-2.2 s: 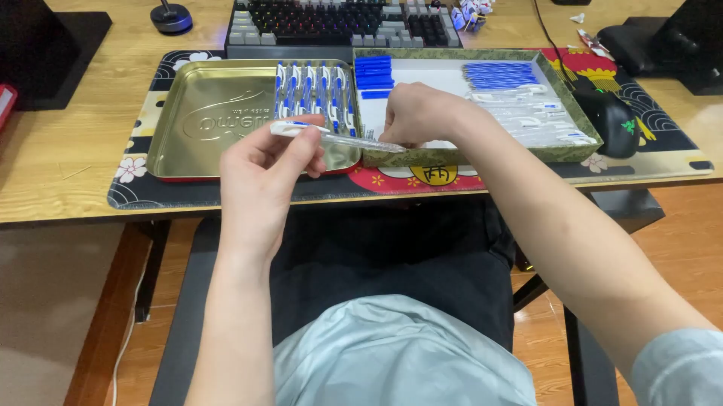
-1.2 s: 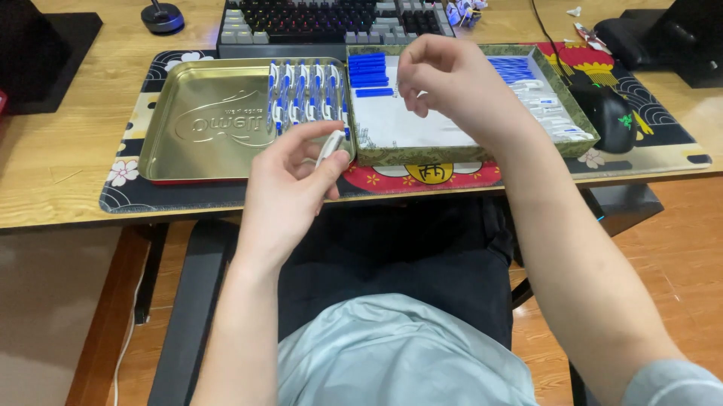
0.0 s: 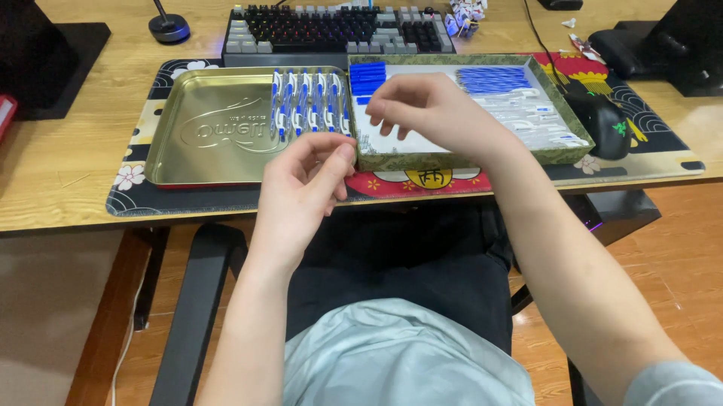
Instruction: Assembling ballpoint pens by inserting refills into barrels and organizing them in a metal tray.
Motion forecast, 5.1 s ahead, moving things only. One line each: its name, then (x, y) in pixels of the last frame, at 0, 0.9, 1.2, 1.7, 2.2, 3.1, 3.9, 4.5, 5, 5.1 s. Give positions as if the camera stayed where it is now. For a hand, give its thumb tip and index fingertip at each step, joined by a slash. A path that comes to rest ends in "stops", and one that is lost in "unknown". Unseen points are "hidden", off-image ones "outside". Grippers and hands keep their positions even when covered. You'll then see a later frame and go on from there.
clear pen barrel with white clip: hidden hidden hidden hidden (317, 166) (320, 168) (310, 161) (305, 163) (294, 160) (293, 161)
thin blue ink refill: hidden hidden hidden (490, 78) (403, 114) (398, 99) hidden hidden hidden hidden
blue pen plunger: (370, 102) (370, 102) (370, 102) (370, 102) (370, 102) (370, 102) (370, 102) (356, 104) (354, 86) (350, 98)
left hand: (348, 153)/(356, 147) (339, 154)/(348, 149) (345, 154)/(351, 152) (344, 153)/(350, 151) (339, 151)/(344, 144) (343, 151)/(344, 146) (329, 146)/(334, 144) (325, 147)/(331, 149) (318, 142)/(320, 138) (316, 137)/(321, 136)
right hand: (371, 107)/(371, 121) (447, 82)/(448, 96) (489, 85)/(480, 98) (488, 69)/(486, 74) (386, 95)/(369, 87) (386, 105)/(380, 99) (365, 84)/(359, 84) (371, 100)/(375, 110) (355, 97)/(352, 98) (349, 101)/(342, 112)

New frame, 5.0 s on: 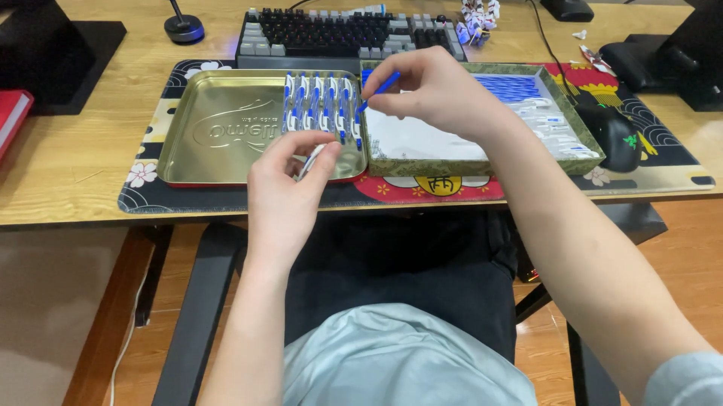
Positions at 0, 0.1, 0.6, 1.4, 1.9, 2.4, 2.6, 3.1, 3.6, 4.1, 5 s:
clear pen barrel with white clip: (310, 162) (308, 163) (319, 169) hidden hidden hidden (371, 158) hidden hidden hidden (226, 122)
blue pen plunger: (378, 91) (377, 103) (380, 122) (367, 125) (366, 134) (378, 147) (383, 152) hidden hidden hidden (197, 109)
left hand: (333, 145)/(336, 141) (332, 140)/(336, 139) (348, 145)/(352, 139) (347, 146)/(350, 141) (351, 150)/(352, 143) (356, 152)/(359, 153) (366, 151)/(378, 161) (334, 138)/(339, 98) (358, 145)/(337, 92) (345, 135)/(334, 101) (202, 114)/(186, 92)
right hand: (371, 102)/(367, 103) (366, 106)/(358, 116) (362, 121)/(355, 129) (367, 111)/(373, 111) (362, 129)/(362, 131) (363, 167)/(373, 182) (381, 149)/(363, 158) (408, 103)/(375, 113) (405, 123)/(379, 133) (400, 142)/(374, 145) (421, 148)/(397, 164)

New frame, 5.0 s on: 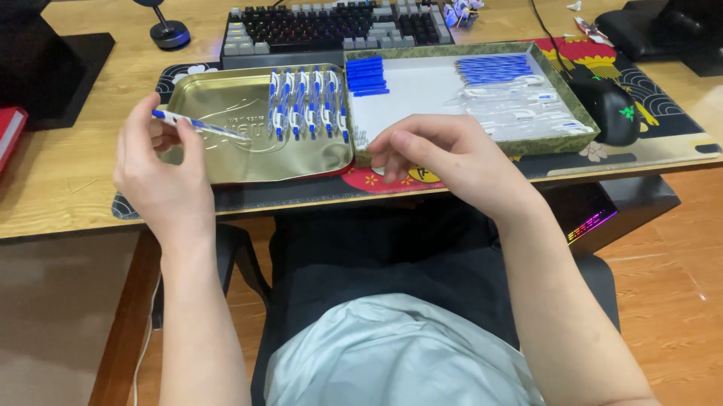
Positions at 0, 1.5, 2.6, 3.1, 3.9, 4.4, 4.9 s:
clear pen barrel with white clip: (203, 125) (265, 120) hidden hidden (258, 110) stops
clear pen barrel with white clip: hidden hidden (456, 65) (315, 106) (316, 122) (294, 133) (275, 228)
small metal spring: hidden hidden hidden hidden hidden (371, 126) (368, 104)
left hand: (178, 120)/(159, 98) (270, 123)/(269, 121) (324, 111)/(317, 92) (282, 124)/(277, 114) (283, 128)/(285, 124) (232, 115)/(255, 132) (195, 123)/(234, 166)
right hand: (394, 138)/(373, 155) (463, 121)/(462, 117) (463, 30)/(466, 30) (379, 124)/(376, 126) (361, 140)/(362, 139) (371, 129)/(373, 134) (371, 102)/(377, 112)

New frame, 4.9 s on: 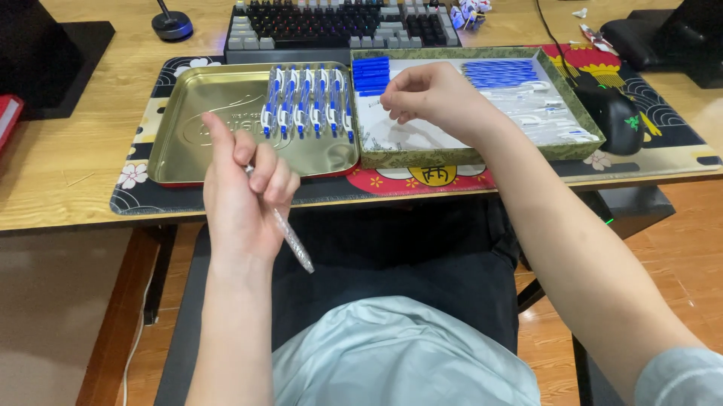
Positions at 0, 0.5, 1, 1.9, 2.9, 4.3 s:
clear pen barrel with white clip: (282, 226) (333, 162) (329, 166) hidden (324, 169) (329, 164)
thin blue ink refill: hidden hidden hidden (476, 70) (403, 66) hidden
small metal spring: (378, 103) (356, 133) (357, 145) hidden hidden hidden
left hand: (204, 116)/(244, 161) (350, 150)/(364, 157) (353, 150)/(358, 161) (362, 158)/(383, 161) (351, 153)/(358, 158) (353, 154)/(356, 157)
right hand: (382, 101)/(387, 111) (359, 133)/(361, 128) (362, 140)/(365, 141) (491, 71)/(496, 84) (416, 66)/(396, 72) (373, 88)/(370, 90)

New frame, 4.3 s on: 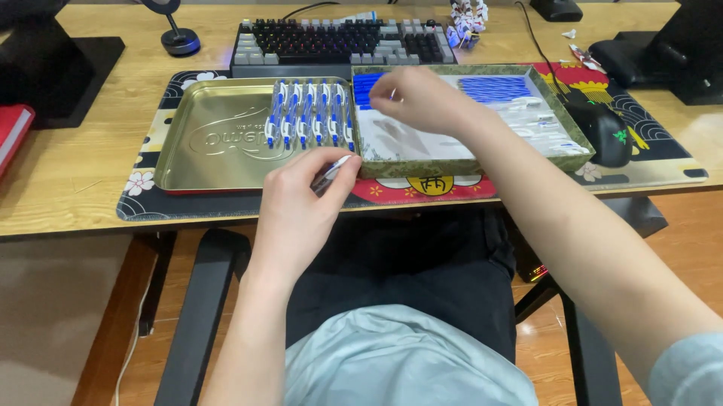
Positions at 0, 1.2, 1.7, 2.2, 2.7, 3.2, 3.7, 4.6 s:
clear pen barrel with white clip: (331, 173) (327, 176) (330, 180) (333, 181) hidden hidden hidden (422, 186)
blue pen plunger: hidden (384, 87) (391, 147) (392, 142) (372, 146) (358, 155) (372, 164) hidden
left hand: (354, 163)/(356, 167) (349, 168)/(353, 169) (358, 163)/(366, 163) (364, 169)/(373, 163) (361, 163)/(365, 161) (358, 162)/(364, 159) (362, 160)/(369, 197) (402, 198)/(406, 210)
right hand: (373, 102)/(369, 104) (390, 101)/(376, 88) (373, 161)/(364, 158) (373, 159)/(366, 161) (380, 136)/(385, 136) (372, 161)/(348, 150) (370, 171)/(364, 164) (398, 179)/(409, 102)

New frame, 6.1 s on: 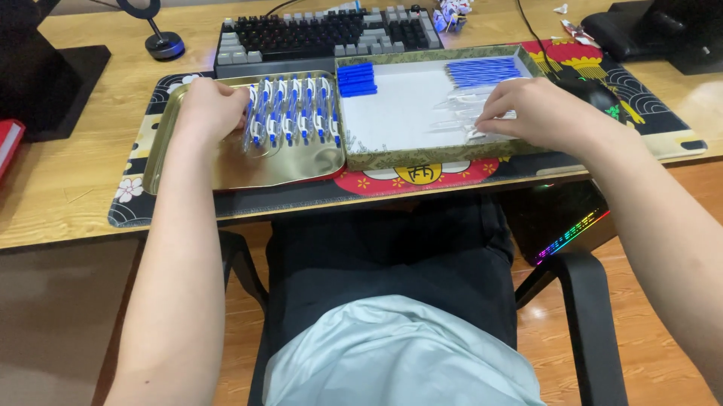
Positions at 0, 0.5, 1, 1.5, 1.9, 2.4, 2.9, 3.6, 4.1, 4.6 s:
clear pen barrel with white clip: (250, 115) (249, 111) (237, 106) stops
clear pen barrel with white clip: (468, 133) (480, 95) (330, 89) (273, 166) (292, 177) (297, 183) (308, 145) (307, 161) (321, 162) (320, 161)
small metal spring: hidden hidden hidden hidden hidden (346, 134) (334, 102) (324, 134) (331, 147) hidden
left hand: (243, 89)/(251, 118) (239, 88)/(253, 97) (329, 84)/(347, 78) (227, 121)/(250, 124) (249, 127)/(271, 131) (262, 129)/(283, 135) (318, 146)/(320, 138) (320, 156)/(321, 140) (332, 157)/(338, 148) (331, 155)/(340, 149)
right hand: (483, 127)/(481, 130) (480, 89)/(483, 91) (338, 84)/(355, 80) (336, 117)/(353, 142) (346, 133)/(343, 138) (346, 132)/(351, 137) (337, 95)/(339, 99) (330, 133)/(324, 126) (334, 146)/(331, 139) (473, 79)/(475, 85)

